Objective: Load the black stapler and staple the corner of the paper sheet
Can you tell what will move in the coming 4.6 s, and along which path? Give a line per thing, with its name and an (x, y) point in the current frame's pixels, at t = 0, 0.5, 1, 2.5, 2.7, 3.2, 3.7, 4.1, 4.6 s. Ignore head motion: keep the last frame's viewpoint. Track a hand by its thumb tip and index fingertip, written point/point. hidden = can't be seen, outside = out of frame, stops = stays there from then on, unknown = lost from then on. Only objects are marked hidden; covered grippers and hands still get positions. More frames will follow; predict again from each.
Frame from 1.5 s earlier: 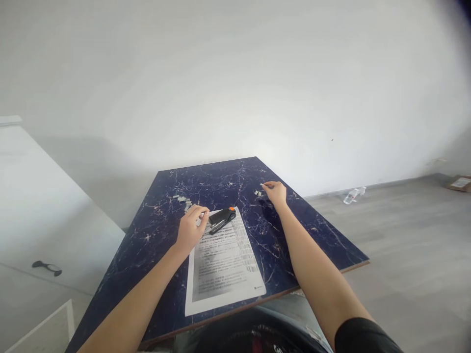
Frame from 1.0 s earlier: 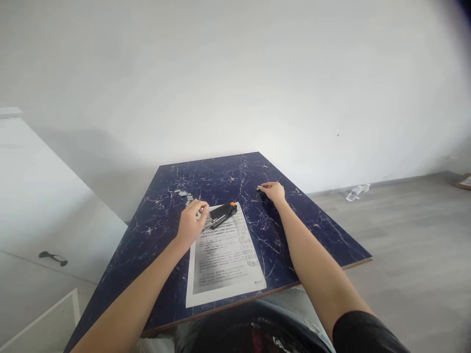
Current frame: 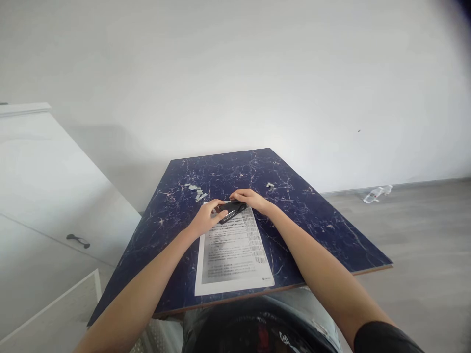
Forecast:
black stapler with orange button: (232, 209) (236, 195) (237, 193) (232, 200) (231, 198) (229, 198) (231, 198) (235, 205) (283, 207)
left hand: (227, 212)/(228, 207) (214, 198)/(219, 196) (211, 198)/(218, 196) (221, 206)/(223, 203) (219, 205)/(222, 201) (218, 205)/(222, 201) (220, 205)/(221, 203) (222, 206)/(223, 204) (214, 200)/(219, 205)
right hand: (234, 197)/(230, 199) (239, 201)/(239, 196) (240, 198)/(242, 194) (235, 198)/(233, 196) (233, 200)/(232, 191) (233, 208)/(234, 191) (234, 208)/(234, 193) (237, 217)/(241, 209) (283, 218)/(287, 213)

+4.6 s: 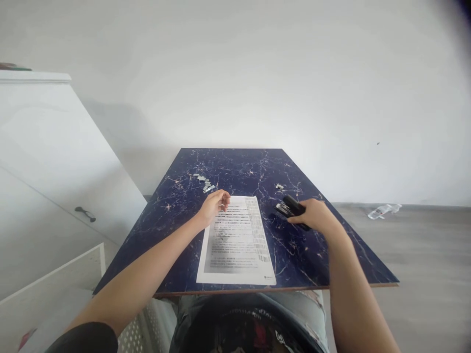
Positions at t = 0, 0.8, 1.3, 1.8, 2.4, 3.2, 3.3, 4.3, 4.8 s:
black stapler with orange button: (294, 210) (311, 219) (316, 221) stops
printed paper sheets: (235, 238) (235, 238) (235, 238) (235, 239) (238, 236) (212, 250) (203, 248) (200, 245) (200, 245)
left hand: (225, 192)/(229, 199) (224, 192)/(227, 199) (228, 205)/(227, 210) (227, 206)/(228, 208) (225, 209)/(228, 209) (221, 204)/(221, 207) (220, 205)/(219, 209) (217, 207)/(217, 210) (217, 213)/(217, 210)
right hand: (291, 221)/(296, 216) (305, 227)/(311, 218) (243, 190)/(246, 195) (244, 205)/(244, 204) (247, 205)/(245, 204) (233, 225)/(224, 214) (227, 225)/(219, 214) (224, 222)/(216, 211) (226, 225)/(219, 215)

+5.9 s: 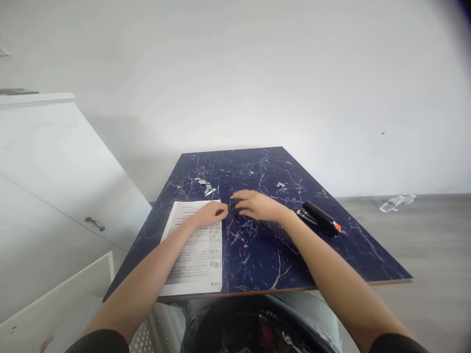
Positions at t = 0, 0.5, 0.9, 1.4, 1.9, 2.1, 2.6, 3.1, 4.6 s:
black stapler with orange button: (319, 219) (318, 219) (318, 219) (283, 189) (247, 199) stops
left hand: (227, 213)/(221, 218) (229, 216)/(220, 220) (229, 217)/(221, 220) (230, 216)/(221, 220) (229, 217)/(221, 220) (229, 217)/(222, 220) (230, 217)/(223, 221) (230, 216)/(225, 221) (210, 196)/(211, 197)

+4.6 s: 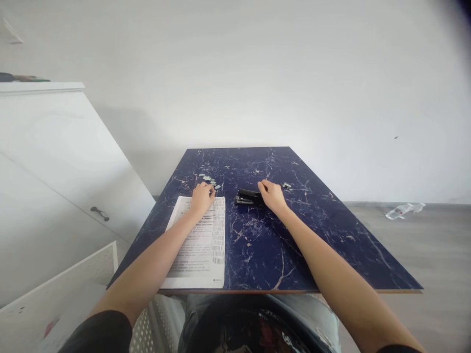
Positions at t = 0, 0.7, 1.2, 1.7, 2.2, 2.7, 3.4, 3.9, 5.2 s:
small strip of staples: (214, 188) (218, 187) hidden hidden hidden (231, 194) hidden hidden hidden
left hand: (213, 192)/(214, 193) (217, 183)/(219, 184) (237, 203)/(234, 199) (232, 200)/(230, 198) unknown
right hand: (260, 183)/(267, 192) (244, 198)/(246, 192) (243, 201)/(240, 194) (250, 199)/(247, 193) (252, 201)/(249, 196) (252, 201)/(249, 196) (251, 200)/(249, 196) (251, 201)/(249, 196) (265, 206)/(259, 195)

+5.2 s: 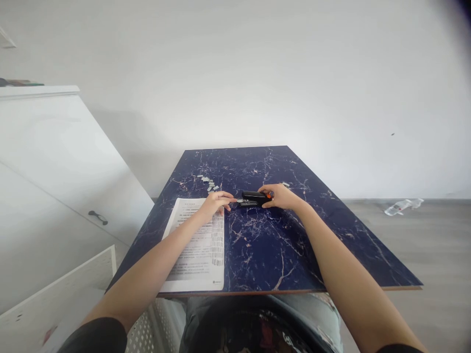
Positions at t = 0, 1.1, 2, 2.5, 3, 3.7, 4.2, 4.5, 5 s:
black stapler with orange button: (255, 198) (256, 198) (254, 199) (272, 196) (321, 208) (323, 211) stops
printed paper sheets: (194, 243) (194, 243) (194, 243) (194, 243) (194, 243) (192, 242) (198, 250) (204, 253) (237, 231)
left hand: (232, 200)/(233, 198) (228, 193)/(228, 201) (225, 204)/(220, 210) (226, 204)/(221, 210) (226, 204)/(221, 210) (205, 219)/(205, 211) (210, 230)/(214, 218) (218, 233)/(223, 218) (230, 218)/(232, 207)
right hand: (265, 206)/(259, 195) (260, 206)/(257, 196) (249, 203)/(250, 197) (266, 201)/(269, 195) (308, 207)/(309, 202) (312, 211)/(310, 206) (283, 181)/(290, 181) (240, 223)/(232, 216) (254, 214)/(248, 211)

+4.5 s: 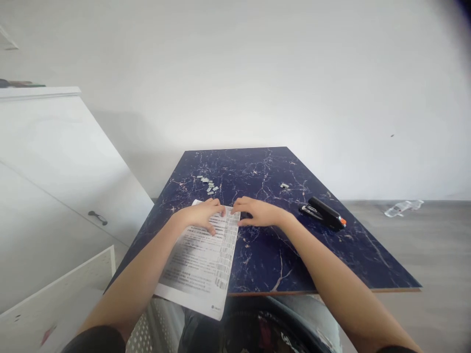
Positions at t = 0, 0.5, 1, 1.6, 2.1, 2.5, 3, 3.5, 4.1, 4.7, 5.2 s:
printed paper sheets: (204, 255) (237, 233) (246, 225) (251, 222) (250, 220) (249, 215) (247, 215) (248, 215) (247, 211) (251, 191) (251, 191)
left hand: (218, 235)/(223, 219) (230, 220)/(232, 209) (235, 224)/(236, 210) (234, 221)/(239, 207) (232, 219)/(236, 203) (232, 221)/(235, 200) (232, 211)/(228, 202) (231, 211)/(229, 203) (230, 204)/(226, 193) (232, 198)/(233, 188) (230, 195)/(231, 188)
right hand: (239, 225)/(232, 217) (254, 215)/(248, 213) (261, 210)/(252, 202) (265, 210)/(257, 201) (264, 214)/(254, 194) (263, 213)/(252, 196) (265, 203)/(266, 194) (263, 204)/(264, 197) (262, 196)/(262, 190) (273, 175)/(272, 173) (273, 175)/(268, 175)

